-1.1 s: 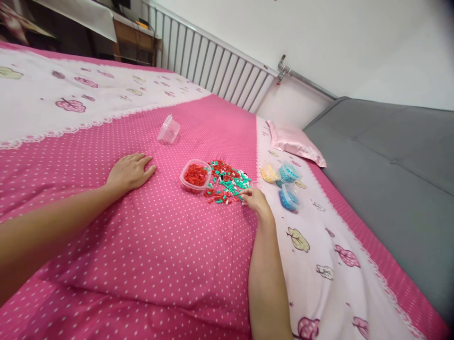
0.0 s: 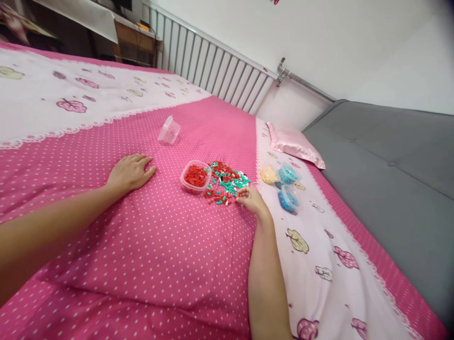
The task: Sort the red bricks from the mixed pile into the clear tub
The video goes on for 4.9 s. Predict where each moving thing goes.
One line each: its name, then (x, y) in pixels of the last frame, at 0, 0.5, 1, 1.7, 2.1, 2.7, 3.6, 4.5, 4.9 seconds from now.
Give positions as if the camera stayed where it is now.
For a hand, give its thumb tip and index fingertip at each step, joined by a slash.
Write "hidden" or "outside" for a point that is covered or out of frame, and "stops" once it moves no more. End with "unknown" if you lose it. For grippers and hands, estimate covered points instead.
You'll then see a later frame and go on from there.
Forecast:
right hand: (236, 199)/(238, 194) (236, 187)/(237, 184) (236, 199)/(235, 199) (228, 196)/(226, 194) (229, 192)/(230, 191) (245, 181)/(245, 178) (226, 207)/(228, 206) (243, 180)/(244, 176) (233, 185)/(233, 185)

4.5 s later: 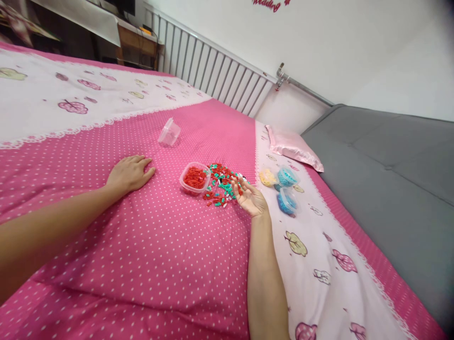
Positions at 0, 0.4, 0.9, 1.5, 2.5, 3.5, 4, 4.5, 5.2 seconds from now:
right hand: (242, 182)/(243, 178) (232, 187)/(232, 187) (223, 202)/(222, 200) (231, 188)/(234, 187) (245, 182)/(246, 180) (221, 208)/(222, 204) (224, 208)/(223, 205) (224, 202)/(224, 204) (243, 180)/(245, 182)

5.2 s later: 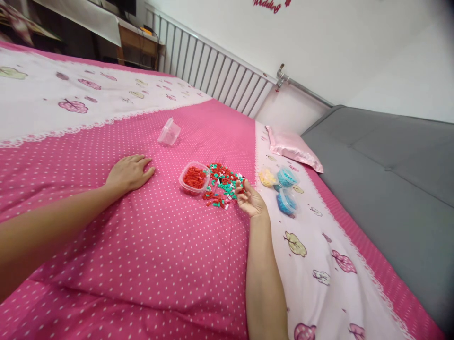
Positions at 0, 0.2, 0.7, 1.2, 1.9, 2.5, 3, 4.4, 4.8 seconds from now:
right hand: (242, 180)/(244, 182) (247, 180)/(248, 180) (236, 184)/(237, 187) (219, 209)/(222, 206) (240, 181)/(242, 182) (244, 179)/(242, 182) (221, 198)/(221, 192) (239, 182)/(238, 178) (245, 182)/(244, 173)

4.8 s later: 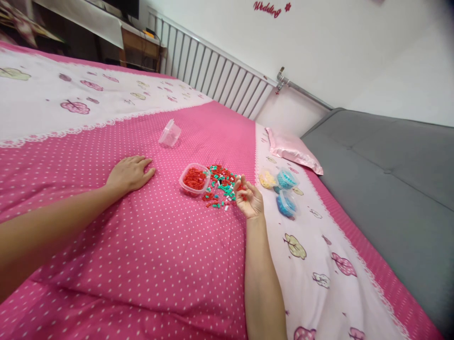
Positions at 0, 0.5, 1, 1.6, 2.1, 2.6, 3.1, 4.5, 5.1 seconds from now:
right hand: (245, 183)/(244, 175) (244, 186)/(242, 177) (239, 184)/(239, 182) (217, 201)/(212, 197) (216, 203)/(214, 201) (218, 194)/(219, 193) (242, 181)/(244, 181) (215, 210)/(211, 207) (235, 182)/(235, 183)

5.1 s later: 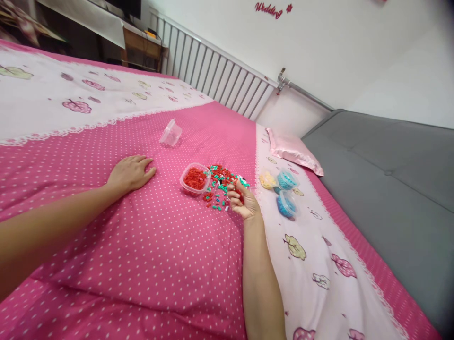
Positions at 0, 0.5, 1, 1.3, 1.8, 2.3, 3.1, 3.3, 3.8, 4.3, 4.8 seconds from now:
clear tub of red bricks: (196, 178) (196, 178) (196, 178) (196, 178) (196, 178) (196, 178) (196, 178) (195, 180) (183, 170) (199, 175) (199, 175)
handful of small red bricks: (240, 196) (233, 200) (232, 199) (231, 199) (231, 193) (209, 175) hidden hidden hidden hidden hidden
left hand: (157, 169)/(152, 160) (157, 169)/(152, 160) (156, 169)/(152, 160) (156, 169)/(152, 160) (156, 169)/(151, 160) (153, 170)/(150, 161) (190, 156)/(185, 166) (198, 166)/(190, 171) (188, 159)/(184, 163) (198, 156)/(196, 164) (199, 151)/(203, 161)
right hand: (235, 182)/(236, 183) (223, 189)/(222, 188) (206, 206)/(207, 204) (222, 187)/(224, 186) (230, 182)/(227, 179) (222, 162)/(210, 162) (219, 182)/(217, 178) (220, 186)/(216, 182) (207, 186)/(206, 181) (219, 189)/(214, 185) (217, 197)/(208, 191)

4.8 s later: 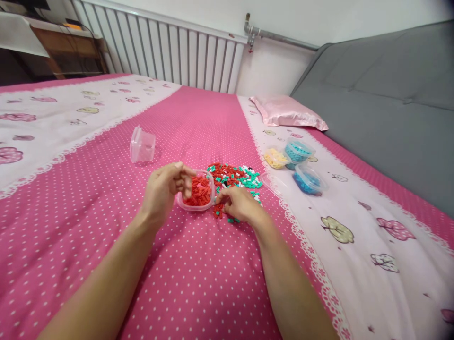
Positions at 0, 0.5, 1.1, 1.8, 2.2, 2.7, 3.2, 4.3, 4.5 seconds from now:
left hand: (182, 165)/(194, 177) (251, 286)/(241, 304) (249, 276)/(238, 295) (248, 274)/(237, 292) (248, 272)/(238, 290) stops
right hand: (229, 208)/(215, 206) (226, 207)/(219, 208) (228, 217)/(213, 207) (227, 212)/(216, 210) (228, 207)/(218, 205) (226, 207)/(219, 203) (225, 217)/(215, 209) (227, 213)/(218, 205) (227, 212)/(218, 206)

